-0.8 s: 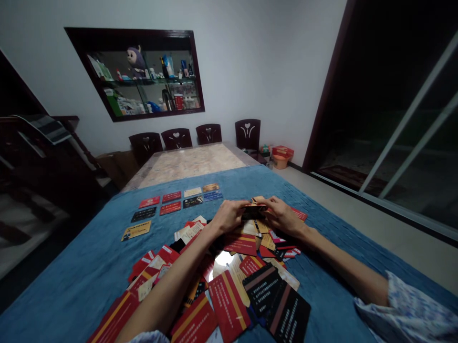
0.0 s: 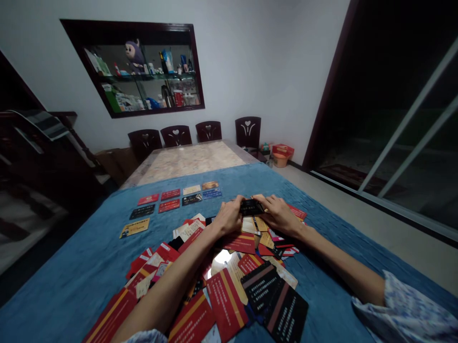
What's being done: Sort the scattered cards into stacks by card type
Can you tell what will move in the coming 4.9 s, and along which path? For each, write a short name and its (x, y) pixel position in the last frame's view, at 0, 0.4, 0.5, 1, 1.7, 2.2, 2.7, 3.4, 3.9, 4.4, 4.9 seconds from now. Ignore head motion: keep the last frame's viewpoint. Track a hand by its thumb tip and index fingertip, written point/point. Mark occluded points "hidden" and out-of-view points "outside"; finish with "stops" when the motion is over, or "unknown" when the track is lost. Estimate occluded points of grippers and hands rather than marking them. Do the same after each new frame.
black card with gold print: (251, 207) (251, 206) (251, 206) (247, 207) (225, 207) (204, 201) (193, 198) stops
left hand: (238, 214)/(246, 203) (238, 216)/(243, 204) (239, 216)/(243, 205) (236, 215)/(240, 206) (215, 215)/(218, 205) (197, 211)/(200, 202) (185, 207)/(189, 200) (181, 209)/(188, 202) (180, 210)/(187, 204) (181, 210)/(187, 204) (183, 205)/(188, 199)
right hand: (260, 212)/(252, 198) (260, 213)/(254, 198) (260, 213)/(254, 198) (257, 214)/(250, 200) (235, 213)/(231, 201) (216, 208)/(213, 197) (204, 204)/(200, 195) (201, 204)/(200, 198) (201, 205)/(201, 199) (201, 203)/(200, 199) (211, 194)/(208, 190)

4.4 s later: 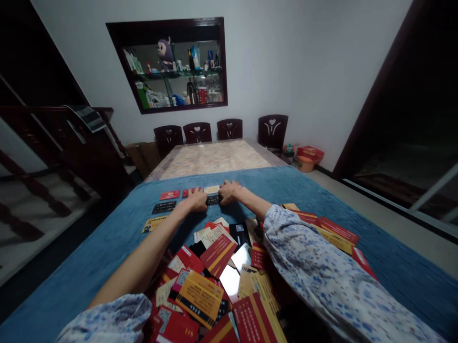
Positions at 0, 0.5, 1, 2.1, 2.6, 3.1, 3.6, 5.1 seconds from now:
left hand: (202, 208)/(207, 202) (204, 204)/(209, 198) (229, 210)/(235, 200) (283, 246)/(289, 241) (272, 241)/(278, 240) (269, 240)/(273, 239) (274, 235)/(277, 239) (267, 231)/(276, 217)
right hand: (222, 203)/(221, 199) (235, 195)/(231, 191) (275, 200)/(274, 204) (297, 230)/(295, 230) (289, 246)/(286, 234) (293, 248)/(286, 237) (296, 239)/(289, 238) (298, 231)/(285, 214)

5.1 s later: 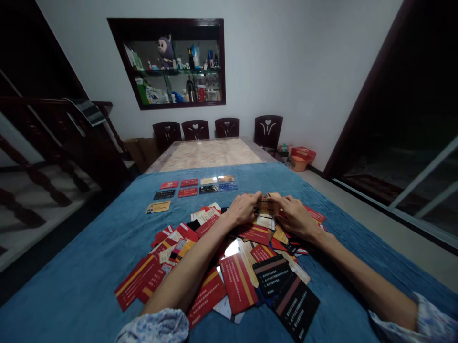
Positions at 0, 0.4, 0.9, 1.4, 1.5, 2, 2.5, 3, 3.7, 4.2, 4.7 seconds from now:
gold card with black stripe: (266, 207) (266, 206) (265, 206) (266, 204) (264, 205) (246, 208) (217, 206) (185, 205) (159, 205) (157, 208) (158, 209)
left hand: (252, 212)/(260, 201) (253, 213)/(261, 202) (254, 214)/(260, 201) (256, 213)/(259, 199) (254, 213)/(257, 200) (233, 215)/(240, 204) (207, 214)/(214, 199) (172, 212)/(185, 199) (147, 214)/(159, 204) (145, 217)/(155, 213) (146, 215)/(156, 210)
right hand: (278, 213)/(268, 200) (277, 211)/(268, 198) (275, 211)/(270, 199) (274, 211)/(269, 197) (272, 212)/(267, 198) (255, 215)/(250, 200) (226, 212)/(224, 200) (195, 212)/(195, 199) (170, 210)/(171, 204) (165, 214)/(169, 210) (164, 213)/(168, 209)

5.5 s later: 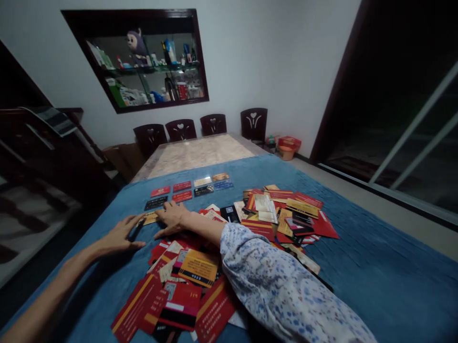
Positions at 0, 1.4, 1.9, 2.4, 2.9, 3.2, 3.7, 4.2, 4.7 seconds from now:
left hand: (143, 240)/(144, 215) (256, 221)/(260, 216) (262, 218)/(261, 216) (260, 216)/(255, 212) (256, 212)/(254, 215) (248, 207)/(252, 207) (244, 206)/(253, 193) (243, 208)/(250, 197) (241, 209)/(248, 195)
right hand: (156, 240)/(156, 217) (269, 201)/(255, 199) (268, 204)/(256, 202) (264, 211)/(258, 206) (265, 210)/(259, 208) (264, 199)/(263, 204) (264, 199)/(255, 195) (262, 206)/(251, 191) (262, 208)/(253, 191)

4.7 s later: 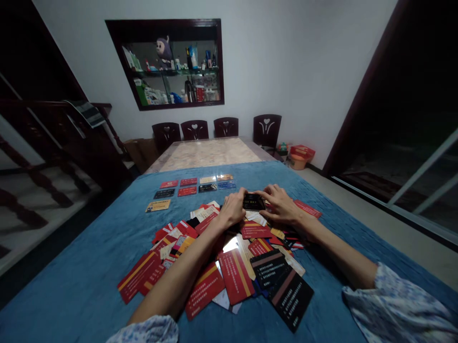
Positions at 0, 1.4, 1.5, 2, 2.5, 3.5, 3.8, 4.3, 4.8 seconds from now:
black card with gold print: (253, 202) (243, 197) (239, 195) (218, 187) (207, 182) stops
left hand: (239, 207)/(248, 196) (232, 205)/(236, 196) (228, 204)/(232, 195) (209, 197)/(213, 190) (199, 190)/(203, 184) (200, 195)/(203, 190) (199, 194)/(204, 191) (200, 192)/(205, 187) (212, 194)/(218, 188)
right hand: (260, 210)/(253, 193) (252, 203)/(247, 192) (248, 202)/(244, 191) (227, 196)/(225, 187) (215, 189)/(214, 183) (215, 193)/(215, 187) (214, 192)/(215, 188) (223, 186)/(220, 180) (248, 185)/(245, 184)

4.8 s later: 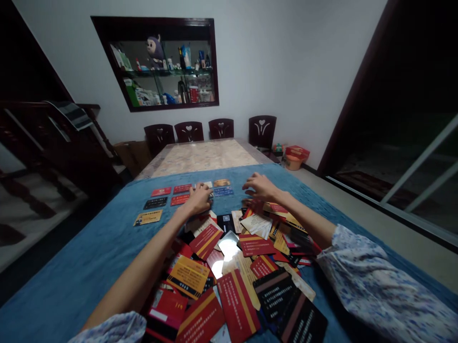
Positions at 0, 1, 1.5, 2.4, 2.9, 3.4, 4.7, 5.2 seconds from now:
dark red card: hidden hidden hidden (279, 206) (274, 194) (280, 193) (272, 199) (272, 194)
left hand: (209, 202)/(215, 196) (271, 207)/(273, 208) (273, 211)/(276, 210) (266, 204)/(268, 211) (260, 198)/(267, 202) (268, 191)/(277, 189) (259, 199)/(266, 193) (259, 195)/(265, 188)
right hand: (247, 192)/(243, 191) (290, 210)/(286, 207) (293, 211)/(284, 208) (290, 208)/(278, 205) (282, 193)/(278, 194) (280, 188)/(275, 186) (278, 202)/(273, 193) (279, 200)/(273, 188)

